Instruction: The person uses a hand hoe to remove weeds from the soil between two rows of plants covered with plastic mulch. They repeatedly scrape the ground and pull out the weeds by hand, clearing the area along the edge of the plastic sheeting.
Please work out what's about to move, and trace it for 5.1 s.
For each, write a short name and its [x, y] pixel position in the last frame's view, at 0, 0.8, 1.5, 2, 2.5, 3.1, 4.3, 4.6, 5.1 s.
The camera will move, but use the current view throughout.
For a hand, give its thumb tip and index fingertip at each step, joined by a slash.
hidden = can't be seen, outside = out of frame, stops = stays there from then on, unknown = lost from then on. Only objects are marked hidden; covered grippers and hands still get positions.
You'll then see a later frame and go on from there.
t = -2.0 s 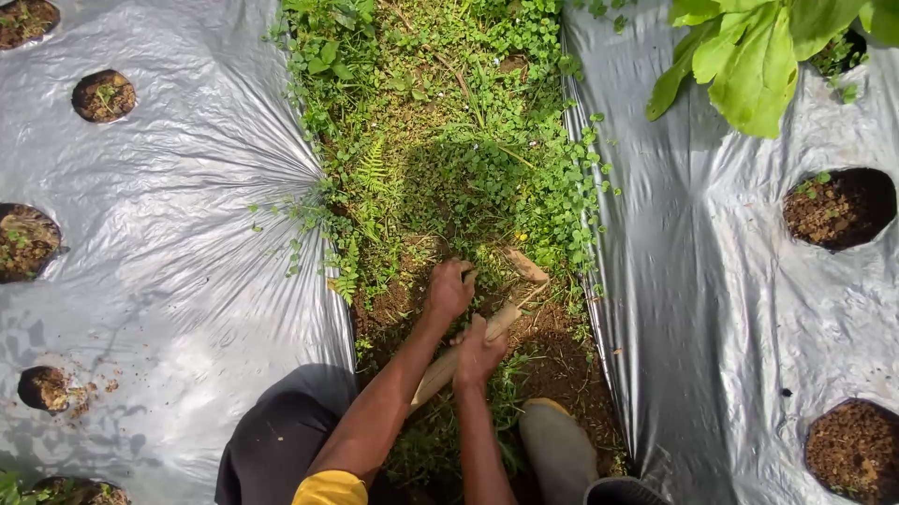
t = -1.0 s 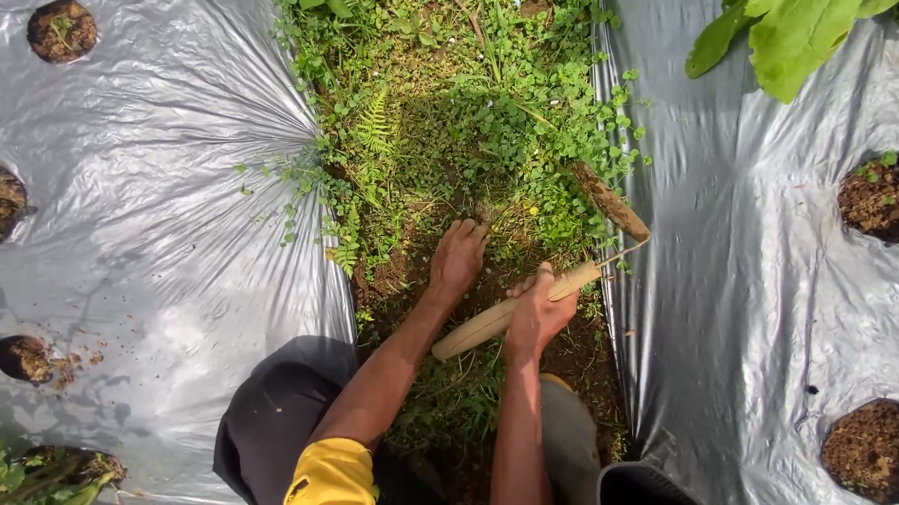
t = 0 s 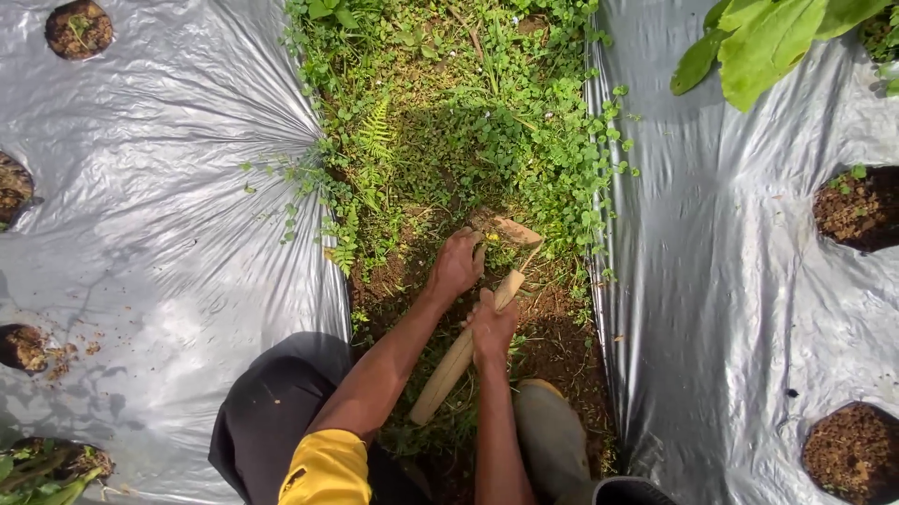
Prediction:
wooden-handled hand hoe: [494, 302] [508, 306] [556, 302] [535, 306] [506, 329] [476, 355] [504, 313] [489, 326] [482, 336]
left hand: [481, 247]/[481, 235] [481, 260]/[473, 239] [498, 247]/[489, 238] [489, 263]/[482, 244] [481, 269]/[479, 254] [472, 287]/[472, 260] [448, 289]/[443, 269] [449, 316]/[448, 301] [444, 325]/[432, 311]
right hand: [485, 292]/[486, 296] [498, 299]/[503, 294] [546, 287]/[550, 287] [527, 289]/[537, 285] [496, 315]/[492, 318] [470, 340]/[466, 348] [492, 294]/[492, 293] [476, 317]/[475, 317] [465, 330]/[471, 340]

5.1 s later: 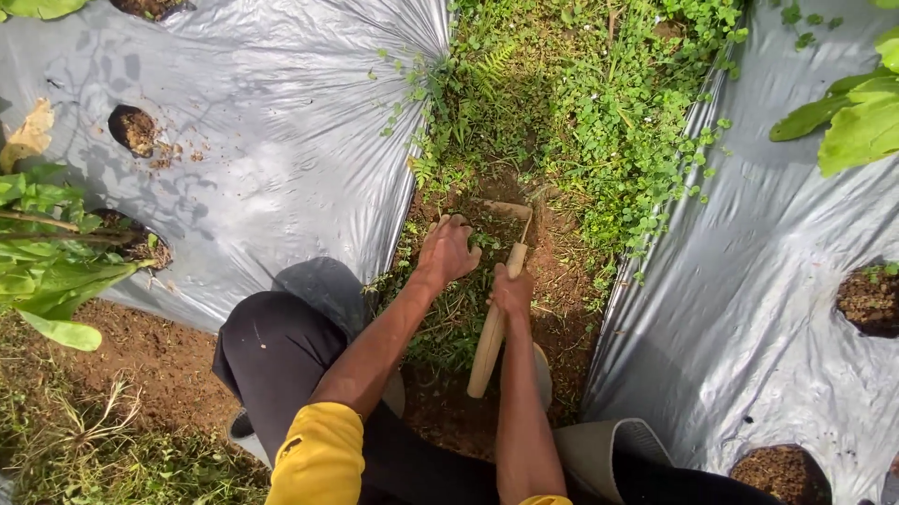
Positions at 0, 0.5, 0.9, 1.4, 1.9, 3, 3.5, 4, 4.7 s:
wooden-handled hand hoe: [508, 278] [518, 281] [513, 280] [544, 200] [545, 191] [519, 232] [515, 232] [521, 222] [525, 233]
left hand: [473, 259]/[465, 245] [441, 254]/[436, 231] [465, 238]/[458, 219] [457, 268]/[461, 245] [455, 235]/[460, 210] [474, 198]/[474, 167] [458, 195]/[457, 187] [460, 202]/[459, 195] [459, 212]/[458, 207]
right hand: [497, 266]/[497, 278] [504, 270]/[500, 278] [506, 298]/[504, 272] [541, 168]/[537, 181] [536, 166]/[531, 181] [510, 222]/[506, 234] [501, 216]/[503, 226] [509, 203]/[507, 214] [513, 220]/[513, 227]

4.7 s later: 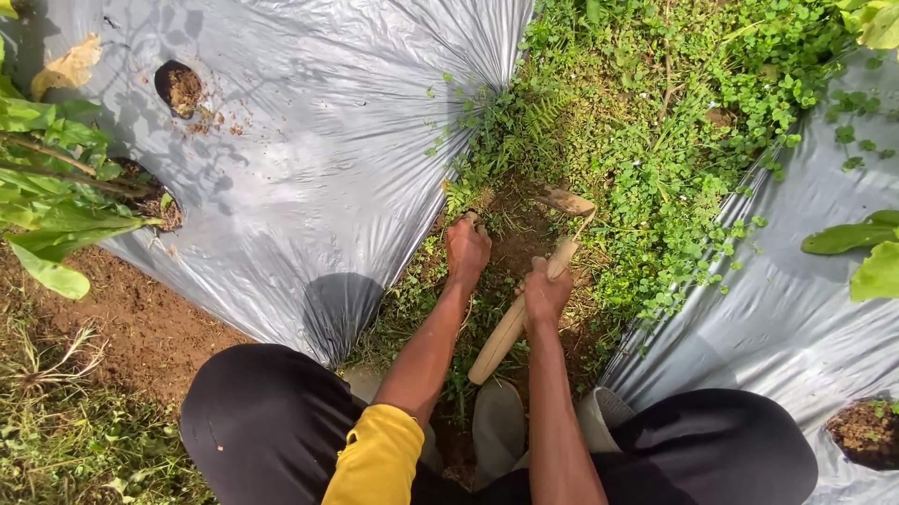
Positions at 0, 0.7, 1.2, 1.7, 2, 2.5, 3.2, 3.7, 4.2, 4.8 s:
wooden-handled hand hoe: [545, 276] [533, 275] [548, 270] [555, 270] [530, 283] [538, 273] [504, 292] [520, 291] [532, 285] [523, 287]
left hand: [480, 237]/[480, 232] [505, 223]/[478, 221] [482, 225]/[480, 218] [480, 233]/[481, 228] [483, 230]/[478, 234] [483, 242]/[478, 231] [472, 253]/[470, 250] [477, 269]/[468, 264] [478, 288]/[459, 271] [483, 246]/[479, 243]
right hand: [536, 261]/[533, 267] [523, 264]/[520, 274] [543, 263]/[541, 270] [544, 254]/[541, 258] [519, 271]/[518, 275] [522, 259]/[521, 263] [492, 287]/[493, 289] [505, 286]/[505, 289] [517, 277]/[519, 280] [512, 280]/[509, 288]

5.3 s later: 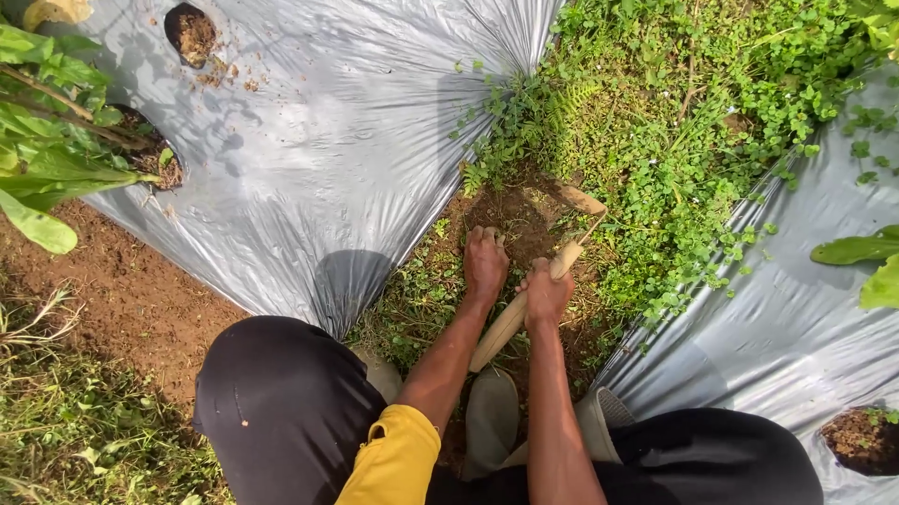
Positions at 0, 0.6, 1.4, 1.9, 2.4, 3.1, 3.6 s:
wooden-handled hand hoe: [549, 275] [530, 289] [561, 277] [515, 303] [515, 296] [498, 353] [518, 349]
bunch of pulled weeds: [431, 304] [431, 304] [431, 304] [431, 304] [431, 304] [436, 313] [464, 300]
left hand: [499, 237]/[494, 233] [500, 295]/[498, 289] [488, 243]/[486, 217] [483, 289]/[480, 287] [376, 311]/[383, 314] [437, 312]/[437, 329] [468, 325]/[447, 325]
right hand: [539, 260]/[537, 264] [523, 285]/[521, 290] [547, 270]/[545, 273] [507, 295]/[507, 299] [511, 277]/[513, 282] [493, 334]/[489, 348] [519, 332]/[517, 339]

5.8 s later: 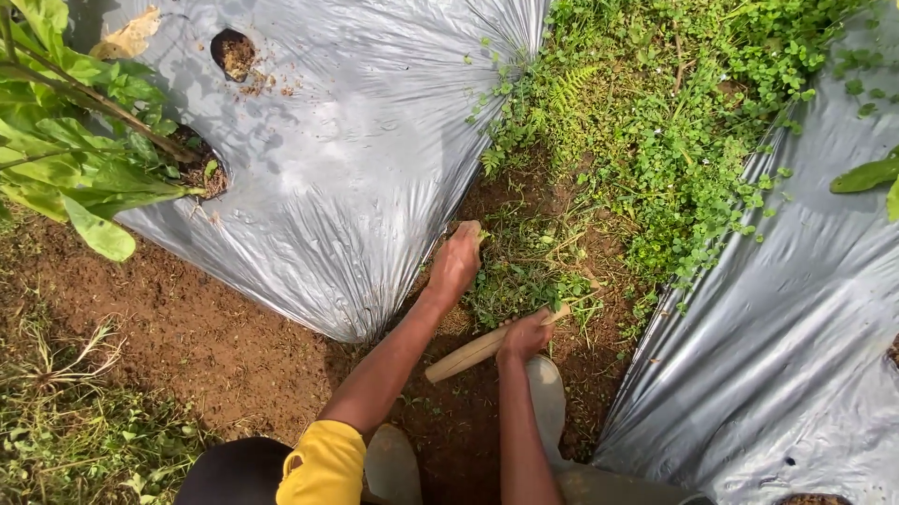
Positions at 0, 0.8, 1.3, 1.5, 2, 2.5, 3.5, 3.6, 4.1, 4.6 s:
wooden-handled hand hoe: [517, 332] [520, 329] [522, 329] [521, 329] [475, 344] [473, 359] [358, 390] [327, 425] outside outside
bunch of pulled weeds: [517, 278] [517, 278] [539, 279] [534, 278] [505, 279] [512, 268] [316, 248] [284, 276] [152, 400] outside
left hand: [473, 248]/[479, 235] [503, 247]/[504, 237] [527, 256]/[510, 236] [512, 260]/[495, 251] [479, 256]/[458, 263] [475, 263]/[474, 257] [196, 321]/[244, 305] [157, 370]/[210, 342] outside/[73, 500] outside
right hand: [543, 309]/[539, 312] [544, 309]/[535, 312] [544, 313]/[540, 317] [544, 308]/[539, 313] [504, 310]/[496, 308] [511, 314]/[497, 317] [342, 311]/[348, 304] [290, 352]/[310, 333] [113, 494]/[151, 465] outside

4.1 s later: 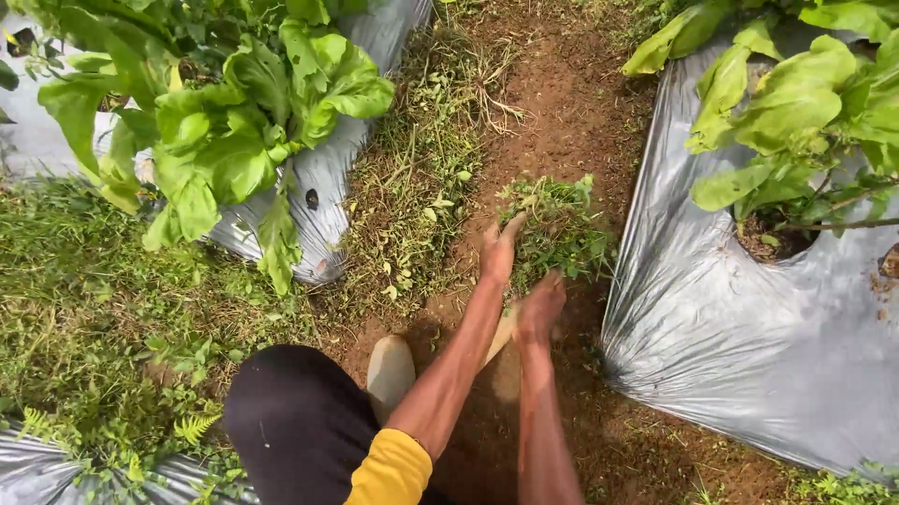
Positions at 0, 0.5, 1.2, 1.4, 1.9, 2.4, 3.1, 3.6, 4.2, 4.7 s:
wooden-handled hand hoe: [510, 320] [407, 187] [451, 62] [468, 70] [456, 88] [459, 89] [462, 139] [497, 111] [526, 235] [529, 267]
bunch of pulled weeds: [556, 231] [433, 123] stops
left hand: [526, 217]/[509, 220] [375, 43]/[359, 68] [414, 111]/[398, 97] [405, 124]/[391, 105] [420, 146]/[428, 125] [422, 140]/[424, 131] [444, 151]/[426, 133] [441, 141]/[429, 129] [433, 301]/[460, 295] [433, 297]/[424, 290]
right hand: [554, 274]/[550, 275] [429, 130]/[432, 145] [441, 52]/[446, 58] [453, 57]/[457, 67] [449, 79]/[451, 86] [454, 77]/[457, 82] [457, 126]/[459, 138] [489, 90]/[487, 107] [531, 221]/[517, 232] [545, 252]/[534, 259]

